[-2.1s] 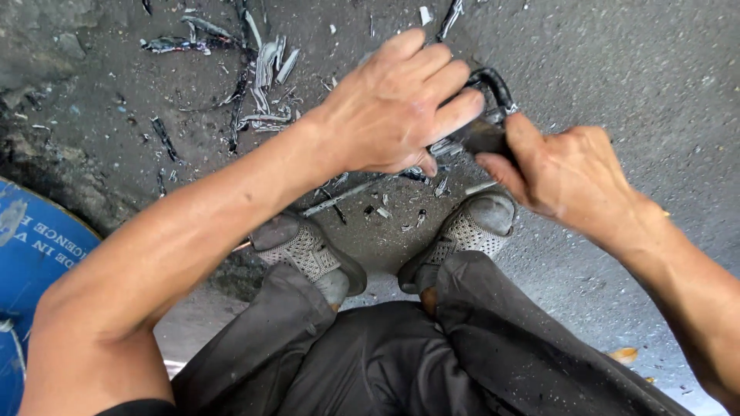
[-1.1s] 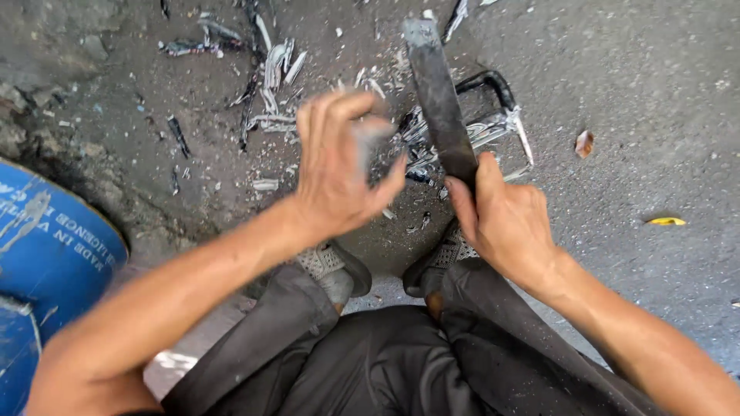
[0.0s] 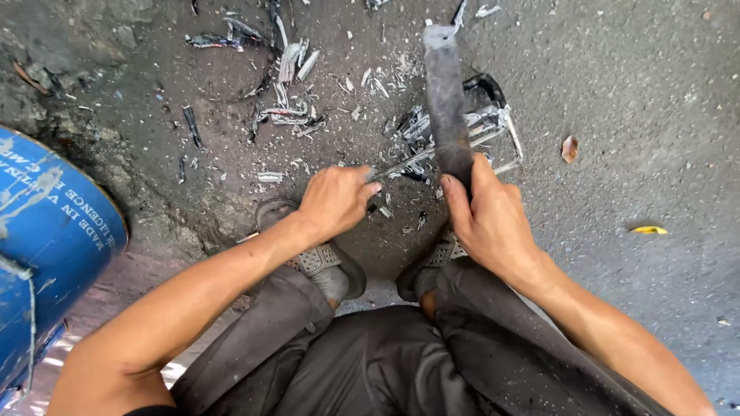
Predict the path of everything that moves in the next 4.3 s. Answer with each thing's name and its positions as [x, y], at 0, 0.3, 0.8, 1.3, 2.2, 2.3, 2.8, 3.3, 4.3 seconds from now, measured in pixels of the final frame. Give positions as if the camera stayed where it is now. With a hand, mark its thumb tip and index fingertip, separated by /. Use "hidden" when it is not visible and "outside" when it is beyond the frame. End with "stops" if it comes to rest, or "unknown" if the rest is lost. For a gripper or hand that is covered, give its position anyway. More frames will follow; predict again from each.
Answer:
long flat steel knife: [447, 113] [555, 84] [472, 132] [468, 156] [444, 164] [422, 170] [446, 158] [445, 140] [654, 106]
bent metal rack with black coating: [468, 129] [451, 124] [480, 119] [480, 119] [480, 119] [480, 119] [480, 119] [490, 122] [483, 163]
left hand: [377, 188]/[367, 182] [443, 138]/[412, 147] [380, 133]/[377, 117] [433, 171]/[484, 108] [435, 137]/[430, 143] [411, 158]/[414, 151] [434, 146]/[443, 141] [438, 112]/[422, 144] [683, 26]/[615, 82]
right hand: [448, 182]/[463, 175] [527, 146]/[532, 159] [482, 193]/[490, 181] [472, 201]/[494, 193] [474, 205]/[492, 205] [475, 212]/[480, 213] [468, 222]/[484, 188] [470, 201]/[511, 156] [621, 171]/[717, 130]

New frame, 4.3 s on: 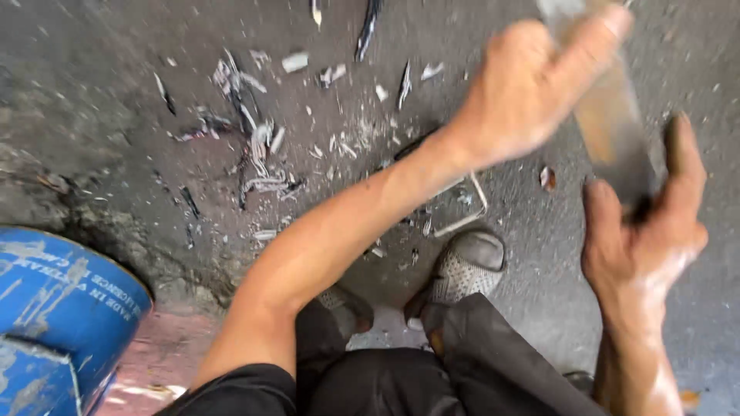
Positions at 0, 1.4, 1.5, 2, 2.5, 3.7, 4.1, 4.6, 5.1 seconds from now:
long flat steel knife: [604, 110] [402, 145] [414, 152] [469, 124] [412, 161] [416, 154] [418, 144] stops
bent metal rack with black coating: [445, 185] [442, 140] [448, 143] [433, 162] [451, 150] [458, 138] [456, 143] [458, 143] [454, 132]
left hand: [610, 32]/[565, 90] [383, 104]/[403, 128] [391, 107]/[419, 135] [435, 94]/[453, 100] [406, 133]/[444, 131] [405, 110]/[474, 114] [411, 98]/[445, 109] [385, 76]/[441, 107] [378, 76]/[435, 106]
right hand: [586, 177]/[670, 128] [433, 215]/[441, 170] [436, 211]/[472, 161] [508, 189]/[568, 125] [437, 234]/[445, 189] [451, 215]/[465, 172] [443, 207]/[455, 172] [442, 208]/[453, 173] [453, 199]/[456, 163]

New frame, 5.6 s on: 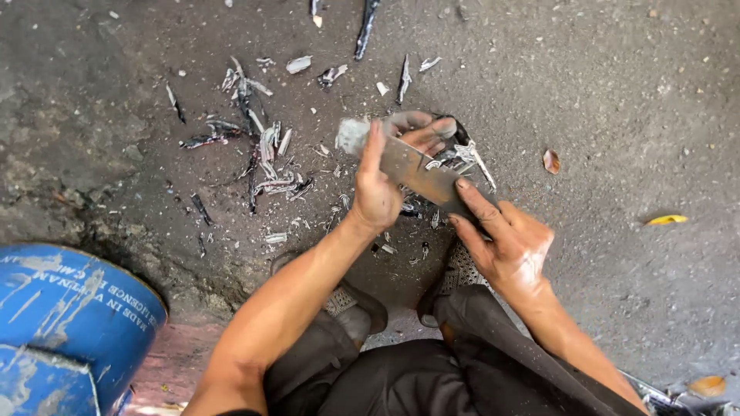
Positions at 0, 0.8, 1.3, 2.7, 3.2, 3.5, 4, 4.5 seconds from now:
long flat steel knife: [414, 169] [411, 166] [416, 168] [421, 162] [408, 154] [414, 145] [531, 96] [527, 134]
bent metal rack with black coating: [445, 156] [438, 164] [438, 161] [437, 156] [435, 156] [414, 176] [424, 166] [432, 168]
left hand: [369, 121]/[422, 118] [369, 97]/[418, 133] [368, 93]/[417, 130] [360, 99]/[417, 128] [374, 90]/[417, 116] [387, 74]/[429, 98] [417, 152]/[406, 164] [420, 163]/[428, 172]
right hand: [452, 218]/[464, 181] [434, 220]/[463, 169] [438, 216]/[479, 157] [459, 212]/[480, 138] [438, 219]/[450, 150] [441, 205]/[439, 139] [530, 154]/[554, 82] [523, 191]/[538, 173]

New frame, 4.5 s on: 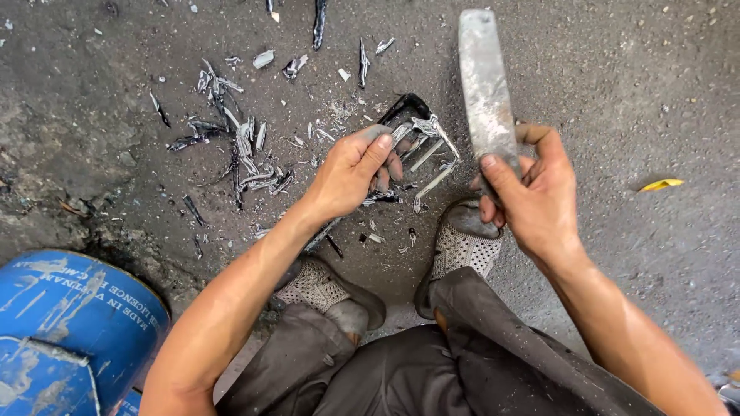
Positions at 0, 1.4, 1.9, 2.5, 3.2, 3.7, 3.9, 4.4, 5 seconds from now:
long flat steel knife: [489, 102] [409, 130] [404, 126] [412, 126] [405, 144] [347, 177] [384, 123] [385, 154] [374, 166]
bent metal rack with black coating: [405, 144] [363, 155] stops
left hand: [388, 137]/[402, 150] [373, 157]/[399, 104] [372, 130]/[383, 92] [363, 159]/[405, 89] [370, 172]/[399, 121] [359, 210]/[340, 148] [369, 179]/[375, 90] [366, 162]/[377, 119] [373, 186]/[363, 147]
right hand: [489, 158]/[506, 142] [441, 163]/[472, 147] [440, 159]/[471, 152] [432, 167]/[459, 162] [420, 178]/[448, 174] [389, 208]/[409, 196] [422, 163]/[445, 154] [405, 178]/[429, 176] [394, 188]/[417, 183]

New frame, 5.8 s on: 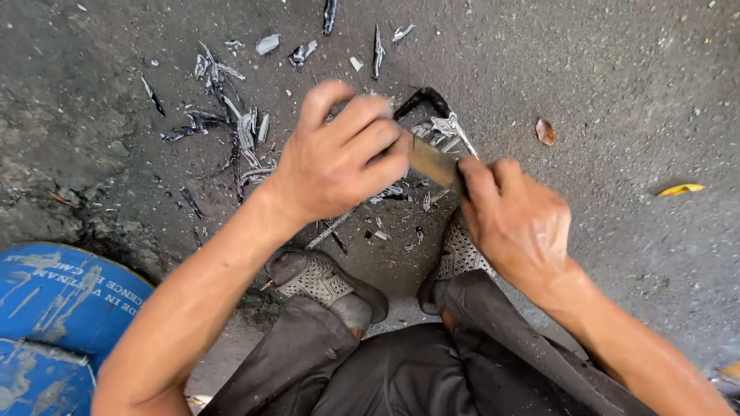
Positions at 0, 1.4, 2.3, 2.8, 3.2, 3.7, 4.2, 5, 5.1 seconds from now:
long flat steel knife: [416, 154] [398, 140] [403, 133] [405, 105] [409, 151] [411, 154] [411, 117] [412, 136] [410, 136]
bent metal rack with black coating: [430, 133] [423, 125] [414, 106] [418, 140] [427, 126] [423, 131] [411, 146] [442, 134] [441, 135]
left hand: [398, 152]/[392, 151] [376, 108]/[383, 151] [362, 112]/[387, 142] [351, 97]/[384, 136] [372, 123]/[385, 159] [373, 120]/[404, 148] [375, 97]/[405, 135] [402, 133]/[406, 146] [403, 133]/[409, 145]
right hand: [466, 195]/[468, 162] [439, 197]/[455, 129] [453, 176]/[446, 94] [460, 125]/[443, 52] [456, 219]/[470, 132] [457, 208]/[472, 132] [465, 147]/[463, 109] [462, 213]/[467, 153] [459, 209]/[465, 151]

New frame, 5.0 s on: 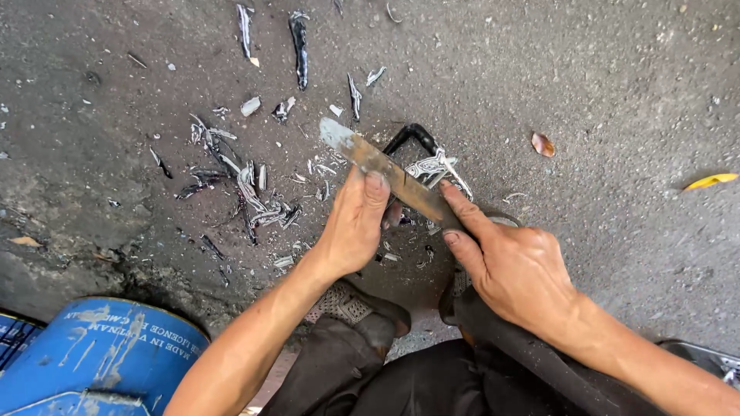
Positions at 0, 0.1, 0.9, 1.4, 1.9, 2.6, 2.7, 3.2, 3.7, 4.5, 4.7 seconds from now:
long flat steel knife: [393, 176] [392, 175] [391, 135] [470, 107] [493, 137] [451, 126] [473, 127] [434, 152] [419, 155] [416, 155] [418, 149]
bent metal rack with black coating: [421, 170] [420, 171] [404, 174] [425, 174] [404, 188] [416, 166] [431, 164] [403, 164] [406, 164] [424, 170] [427, 181]
left hand: [379, 179]/[394, 182] [380, 179]/[396, 181] [374, 131]/[402, 163] [411, 175]/[412, 204] [424, 208]/[413, 207] [439, 197]/[423, 191] [428, 175]/[413, 169] [379, 130]/[373, 157] [394, 148]/[379, 168] [444, 171]/[385, 137] [464, 157]/[409, 142]
right hand: [451, 239]/[448, 182] [449, 236]/[447, 180] [442, 188]/[443, 147] [503, 182]/[474, 199] [498, 221]/[509, 204] [469, 201]/[485, 180] [476, 201]/[489, 183] [459, 214]/[475, 199] [453, 205]/[468, 205] [462, 208]/[473, 212] [463, 208]/[475, 211]

